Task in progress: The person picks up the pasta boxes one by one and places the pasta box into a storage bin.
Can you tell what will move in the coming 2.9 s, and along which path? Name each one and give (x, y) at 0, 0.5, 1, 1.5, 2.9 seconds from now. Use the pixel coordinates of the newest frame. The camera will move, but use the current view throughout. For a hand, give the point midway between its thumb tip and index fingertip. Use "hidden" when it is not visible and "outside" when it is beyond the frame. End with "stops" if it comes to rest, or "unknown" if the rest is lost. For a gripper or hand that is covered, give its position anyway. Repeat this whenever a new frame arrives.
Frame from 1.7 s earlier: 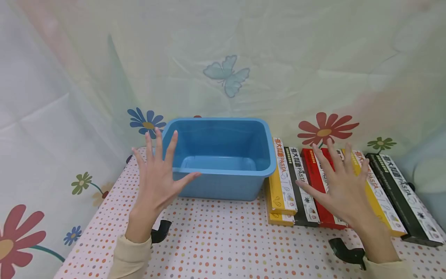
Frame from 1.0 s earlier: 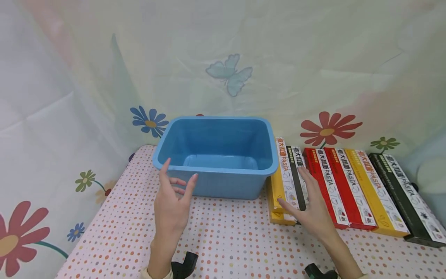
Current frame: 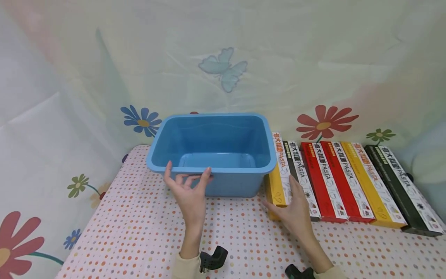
yellow pasta box: (279, 170) (279, 169) (286, 169) (315, 156) (219, 146)
right hand: (288, 187) (292, 189) (302, 186) (337, 180) (253, 147)

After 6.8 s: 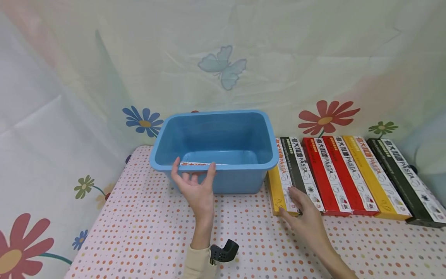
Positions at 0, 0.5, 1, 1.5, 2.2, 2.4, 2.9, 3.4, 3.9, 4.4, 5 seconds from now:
yellow pasta box: (281, 177) (281, 177) (281, 177) (281, 177) (278, 176) (277, 175) (279, 177) (277, 176) (278, 176) (299, 166) (297, 133)
right hand: (295, 198) (298, 201) (298, 200) (299, 187) (290, 199) (289, 199) (291, 199) (290, 196) (295, 195) (322, 189) (330, 158)

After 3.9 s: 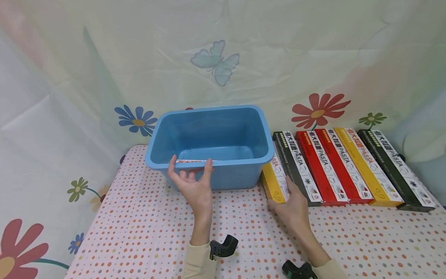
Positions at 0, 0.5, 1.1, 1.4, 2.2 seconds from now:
yellow pasta box: (274, 170) (294, 159) (291, 128) (255, 118) (214, 139)
right hand: (291, 188) (317, 181) (324, 151) (291, 135) (244, 138)

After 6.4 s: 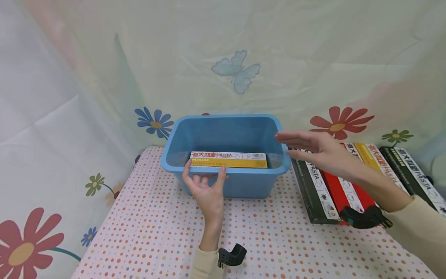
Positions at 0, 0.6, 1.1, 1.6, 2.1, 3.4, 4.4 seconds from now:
right hand: (291, 145) (332, 186) (332, 191) (331, 194) (326, 199) (327, 202) (324, 203)

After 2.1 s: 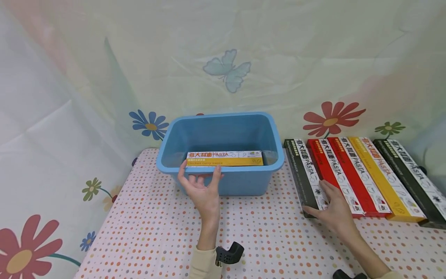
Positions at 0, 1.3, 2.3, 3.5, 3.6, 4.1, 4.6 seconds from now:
black pasta box: (305, 177) (305, 177) (303, 177) (303, 177) (302, 177) (307, 179) (325, 175)
right hand: (322, 194) (323, 196) (320, 198) (322, 199) (322, 199) (328, 199) (352, 198)

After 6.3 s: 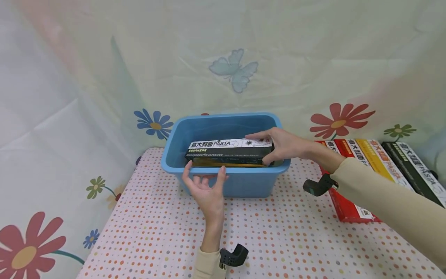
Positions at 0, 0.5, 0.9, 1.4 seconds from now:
right hand: (264, 151) (257, 155) stops

